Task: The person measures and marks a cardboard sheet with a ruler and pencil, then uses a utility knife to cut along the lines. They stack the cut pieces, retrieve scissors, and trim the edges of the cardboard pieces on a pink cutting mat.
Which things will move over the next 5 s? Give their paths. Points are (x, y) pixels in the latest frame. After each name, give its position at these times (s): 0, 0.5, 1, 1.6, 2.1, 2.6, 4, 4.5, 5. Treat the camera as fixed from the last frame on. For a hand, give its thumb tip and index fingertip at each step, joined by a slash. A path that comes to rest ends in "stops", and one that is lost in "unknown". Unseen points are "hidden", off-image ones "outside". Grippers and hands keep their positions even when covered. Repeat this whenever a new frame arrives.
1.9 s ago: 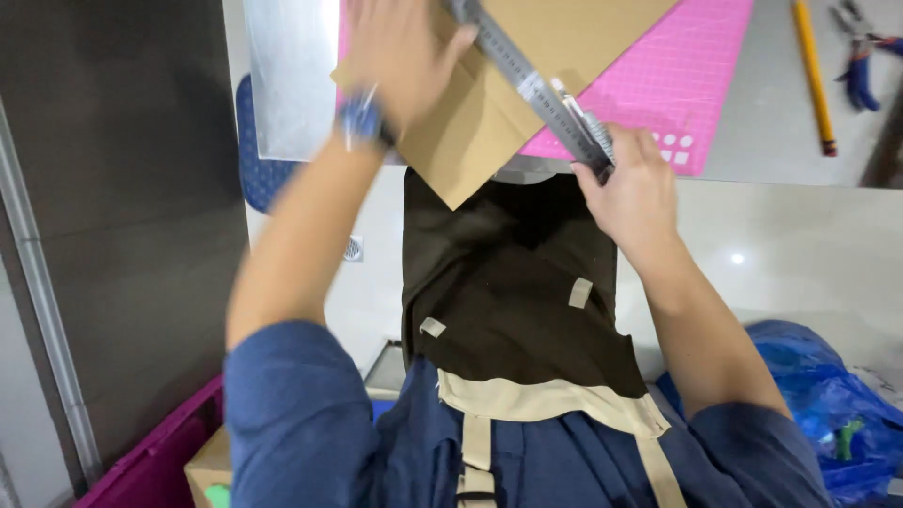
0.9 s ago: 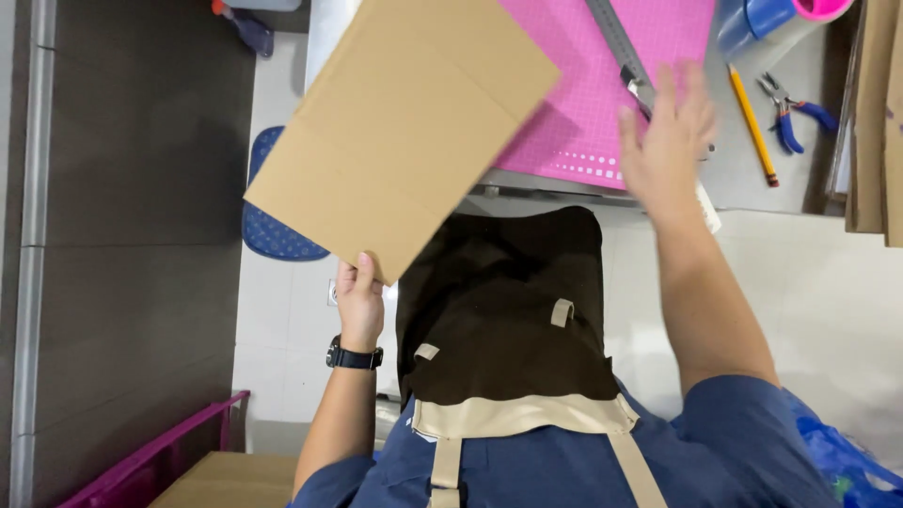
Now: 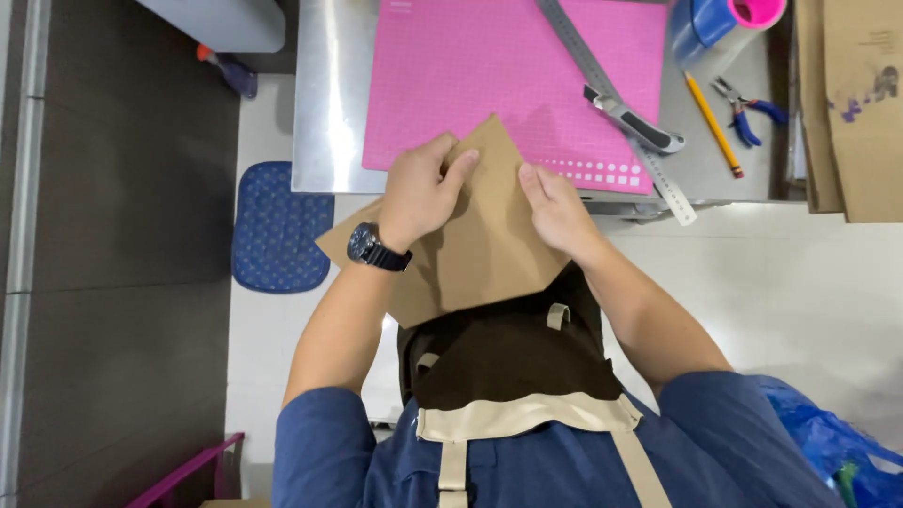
Knorr-printed cardboard sheet: (466, 233) (466, 257) (477, 250) (502, 260) (503, 262) (497, 168) (494, 83) stops
left hand: (474, 153)/(459, 168) (491, 183)/(479, 194) (485, 192)/(466, 188) (448, 210)/(440, 222) (460, 206)/(453, 220) (438, 176)/(428, 171) (393, 106)/(401, 147) (402, 86)/(402, 139) (430, 75)/(417, 123)
right hand: (519, 164)/(508, 184) (523, 189)/(507, 181) (538, 218)/(540, 183) (470, 179)/(514, 198) (480, 178)/(520, 203) (538, 185)/(575, 144) (594, 93)/(575, 113) (596, 80)/(576, 106) (552, 78)/(567, 58)

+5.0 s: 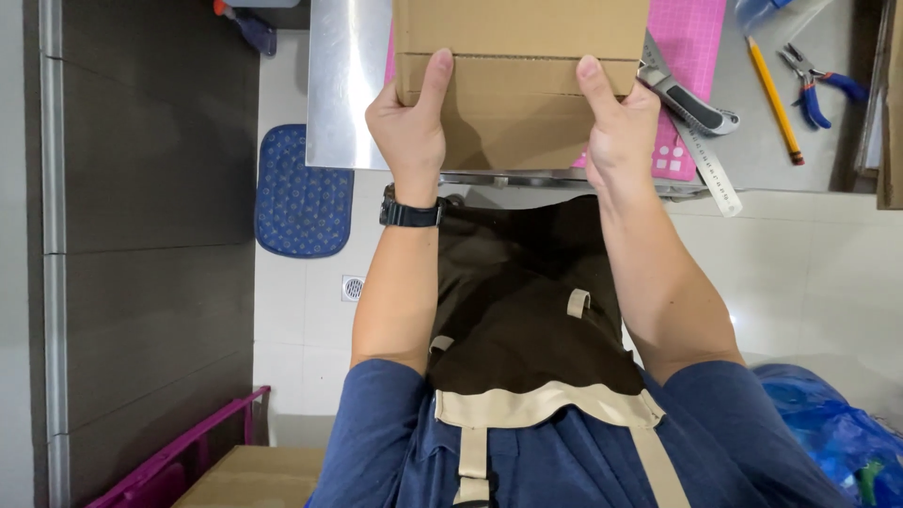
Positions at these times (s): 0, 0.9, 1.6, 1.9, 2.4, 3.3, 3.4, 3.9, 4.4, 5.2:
Knorr-printed cardboard sheet: (519, 68) (512, 67) (499, 74) (492, 84) (447, 102) (469, 100) (469, 96) (466, 89) (470, 90) (472, 107)
black and silver utility knife: (687, 102) (687, 102) (687, 102) (687, 102) (645, 77) (596, 80) (594, 79) (432, 112) (428, 116) (527, 106)
left hand: (445, 57)/(430, 111) (449, 57)/(436, 43) (433, 59)/(375, 22) (419, 70)/(365, 25) (401, 125)/(371, 76) (423, 137)/(400, 95) stops
right hand: (583, 59)/(602, 34) (564, 54)/(583, 38) (536, 85)/(577, 46) (525, 101)/(577, 55) (640, 67)/(657, 30) (590, 61)/(632, 10) (585, 75)/(620, 24) (452, 119)/(441, 103) (463, 116)/(447, 104) (573, 107)/(547, 97)

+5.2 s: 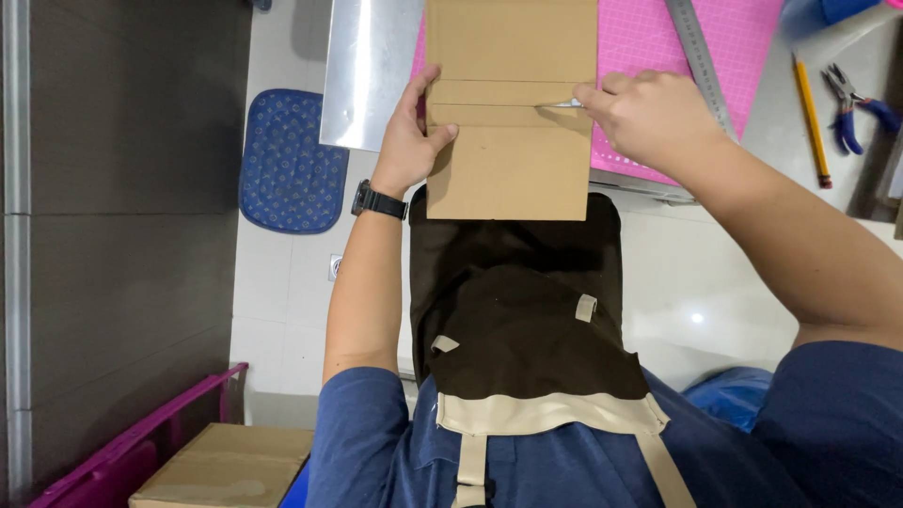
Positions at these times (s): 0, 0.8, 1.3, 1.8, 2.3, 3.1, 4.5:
Knorr-printed cardboard sheet: (508, 96) (507, 88) (521, 119) (537, 106) (561, 122) (584, 215) (506, 83)
black and silver utility knife: (581, 103) (677, 84) (689, 100) stops
yellow pencil: (813, 121) (813, 121) (813, 121) (813, 121) (813, 121) (813, 121) (814, 83)
left hand: (452, 127)/(436, 68) (442, 132)/(424, 73) (467, 151)/(436, 93) (472, 172)/(435, 107) (476, 175)/(430, 111) (526, 196)/(502, 113) (446, 136)/(436, 108)
right hand: (615, 106)/(588, 92) (655, 90)/(667, 36) (580, 134)/(601, 76) (600, 156)/(633, 88) (632, 167)/(672, 97) (589, 212)/(513, 93) (795, 96)/(815, 63)

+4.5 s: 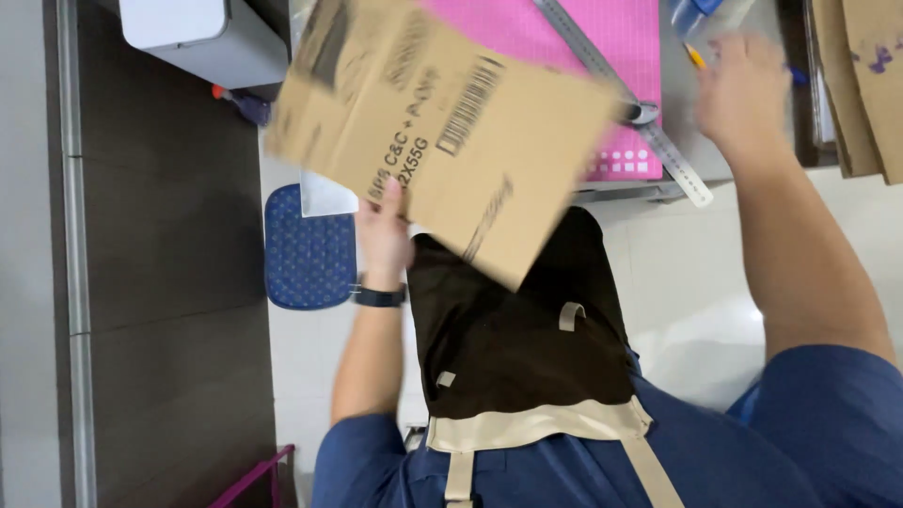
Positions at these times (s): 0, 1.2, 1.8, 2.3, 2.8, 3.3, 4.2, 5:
Knorr-printed cardboard sheet: (437, 127) (432, 107) (428, 108) (425, 112) stops
yellow pencil: (698, 59) (543, 146) (502, 160) (498, 162) (497, 163) (504, 159) (504, 163) (518, 176)
left hand: (396, 181)/(386, 162) (436, 165)/(446, 190) (428, 173)/(432, 200) (426, 170)/(429, 196) (426, 171)/(431, 189) (426, 170)/(430, 187) (428, 177)/(432, 195) (419, 169)/(421, 178)
right hand: (700, 74)/(706, 43) (511, 120)/(494, 124) (473, 162)/(477, 165) (471, 165)/(474, 167) (473, 166)/(478, 167) (477, 165)/(482, 166) (480, 164)/(485, 165) (511, 144)/(503, 141)

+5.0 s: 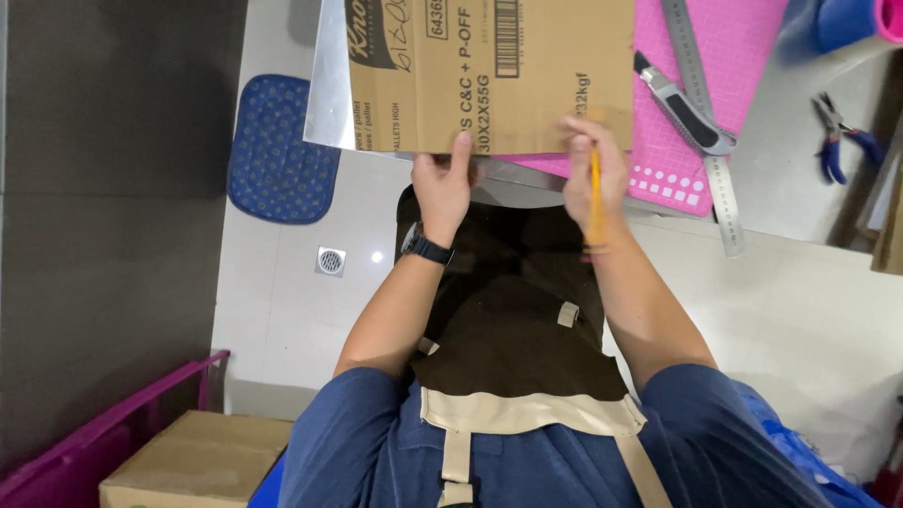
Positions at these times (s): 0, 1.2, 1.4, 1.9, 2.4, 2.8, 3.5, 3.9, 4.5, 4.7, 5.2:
Knorr-printed cardboard sheet: (490, 71) outside outside outside outside outside outside outside outside outside outside
yellow pencil: (594, 190) outside outside outside outside outside outside outside outside outside hidden
left hand: (463, 130)/(460, 139) (735, 225)/(748, 205) (864, 169)/(883, 165) outside/(871, 98) outside/(871, 105) outside/(885, 107) (899, 89)/(899, 100) outside outside outside outside
right hand: (577, 135)/(567, 128) outside outside outside outside outside outside outside outside outside unknown

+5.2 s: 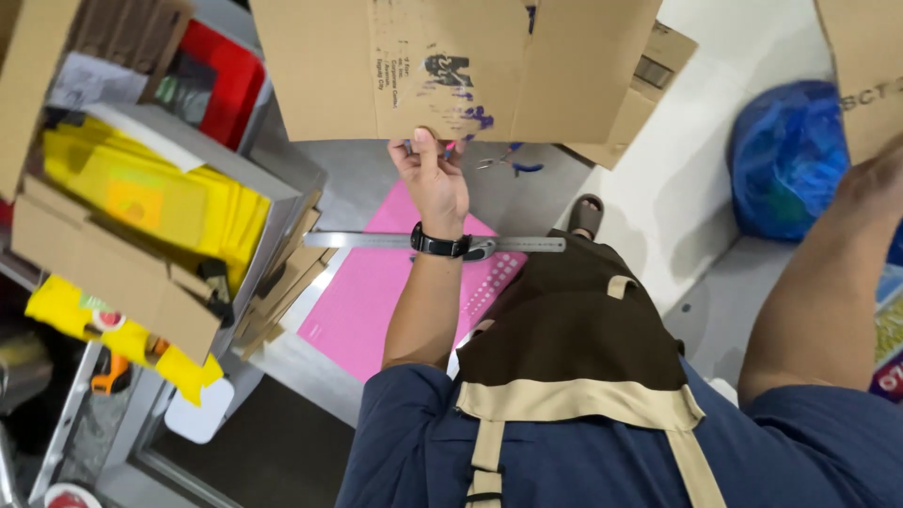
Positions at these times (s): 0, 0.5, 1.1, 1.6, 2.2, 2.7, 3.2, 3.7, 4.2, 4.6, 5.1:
Knorr-printed cardboard sheet: (883, 58) (846, 35) (709, 19) (659, 34) (556, 61) (481, 83) (462, 118) (467, 118) (469, 117) (485, 141) (471, 211)
yellow pencil: hidden hidden (795, 106) (768, 102) (697, 115) (627, 97) (604, 127) (610, 126) (611, 121) (623, 144) (603, 227)
purple-stained cardboard sheet: (451, 63) (231, 106) (328, 121) (361, 123) (333, 216) (367, 323) (367, 327) (350, 335) (343, 346) (326, 403) (174, 505)
left hand: (417, 136)/(412, 136) (274, 182)/(271, 181) (342, 205)/(343, 210) (369, 202)/(358, 193) (352, 284)/(349, 286) (375, 377)/(394, 356) (413, 373)/(410, 359) (398, 375)/(386, 366) (390, 382)/(374, 389) (331, 483)/(320, 467) outside

